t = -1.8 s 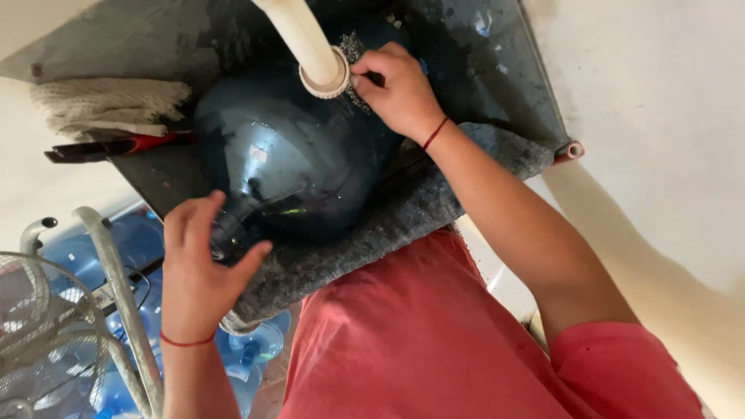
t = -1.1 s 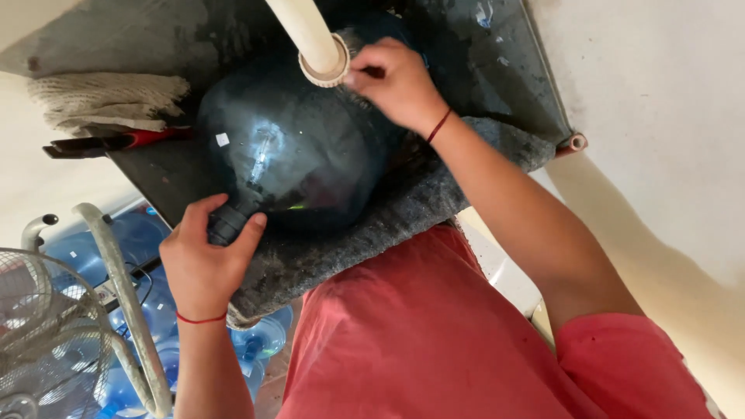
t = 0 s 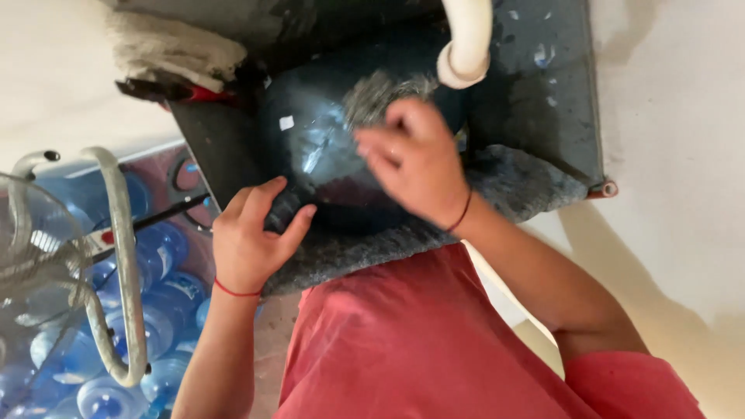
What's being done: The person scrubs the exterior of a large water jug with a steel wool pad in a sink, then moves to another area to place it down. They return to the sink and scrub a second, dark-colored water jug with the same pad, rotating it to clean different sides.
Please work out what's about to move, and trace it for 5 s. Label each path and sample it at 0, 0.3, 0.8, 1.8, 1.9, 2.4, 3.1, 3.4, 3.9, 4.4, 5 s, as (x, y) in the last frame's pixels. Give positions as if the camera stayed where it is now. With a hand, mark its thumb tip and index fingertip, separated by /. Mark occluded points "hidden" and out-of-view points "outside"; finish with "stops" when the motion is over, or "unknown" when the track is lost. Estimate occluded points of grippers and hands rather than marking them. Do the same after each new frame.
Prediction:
large dark blue water jug: (359, 130) (350, 131) (356, 130) (370, 120) (370, 119) (372, 120) (379, 124) (383, 122) (375, 122) (366, 122) (378, 130)
steel wool pad: (372, 100) (358, 96) (413, 102) (433, 91) (432, 88) (369, 89) (366, 102) (388, 112) (427, 95) (452, 74) (445, 58)
left hand: (308, 208)/(282, 183) (308, 207)/(282, 183) (295, 190)/(268, 177) (303, 195)/(282, 182) (298, 190)/(277, 179) (298, 193)/(265, 197) (315, 208)/(282, 194) (306, 192)/(289, 222) (318, 222)/(278, 177) (299, 228)/(268, 189) (292, 221)/(263, 175)
right hand: (364, 143)/(360, 133) (355, 123)/(354, 112) (401, 89)/(406, 71) (414, 80)/(418, 80) (404, 88)/(408, 85) (376, 96)/(371, 69) (367, 112)/(371, 86) (385, 106)/(381, 89) (418, 94)/(421, 80) (451, 74)/(455, 66) (450, 58)/(452, 56)

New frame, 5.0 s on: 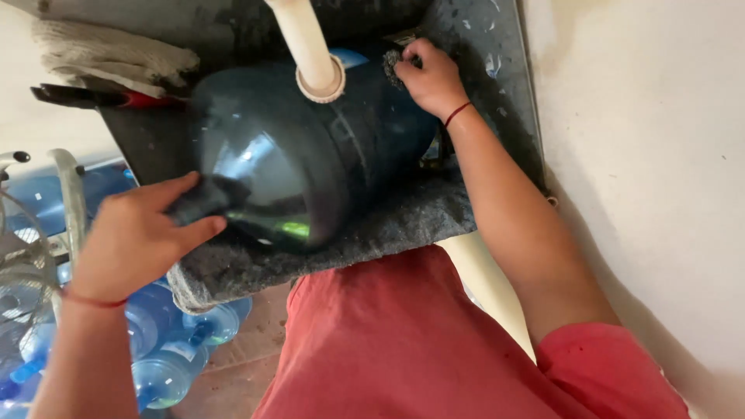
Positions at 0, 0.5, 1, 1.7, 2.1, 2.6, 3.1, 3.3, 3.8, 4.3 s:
large dark blue water jug: (314, 137) (340, 136) (326, 127) (314, 131) (316, 133) (319, 127) (326, 127) (330, 124) (324, 132) (321, 133)
steel wool pad: (397, 66) (421, 65) (421, 63) (421, 59) (448, 116) (387, 104) (429, 52) (422, 47) (414, 77) (400, 71)
left hand: (218, 227)/(193, 181) (252, 212)/(225, 176) (344, 130)/(318, 77) (345, 130)/(316, 73) (344, 123)/(314, 69) (336, 119)/(309, 65) (239, 108)/(228, 125) (265, 203)/(235, 160) (238, 215)/(212, 200) (247, 227)/(211, 203)
right hand: (400, 66)/(404, 65) (423, 62)/(432, 57) (433, 87)/(429, 72) (421, 56)/(417, 46) (451, 107)/(446, 81) (389, 110)/(384, 96) (427, 57)/(427, 45) (429, 48)/(428, 35) (415, 66)/(416, 67) (406, 77)/(400, 67)

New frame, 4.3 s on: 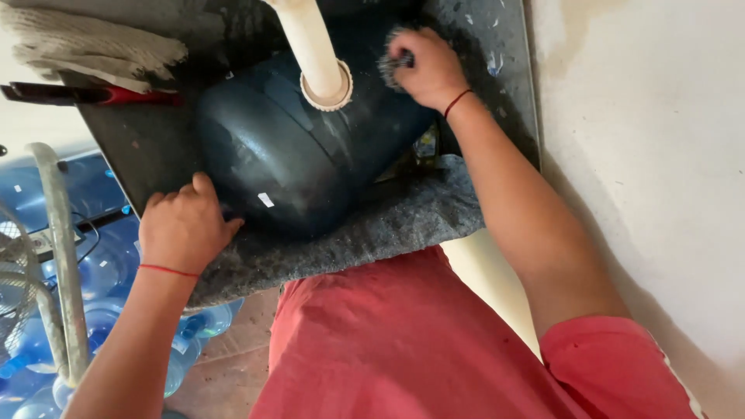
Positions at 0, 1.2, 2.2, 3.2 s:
steel wool pad: (397, 61) (404, 48) (386, 63) (371, 69)
left hand: (238, 223)/(200, 199) (254, 223)/(207, 204) (243, 225)/(205, 162) (240, 223)/(220, 178)
right hand: (403, 67)/(398, 57) (405, 55)/(406, 51) (390, 64)/(387, 57) (370, 78)/(369, 70)

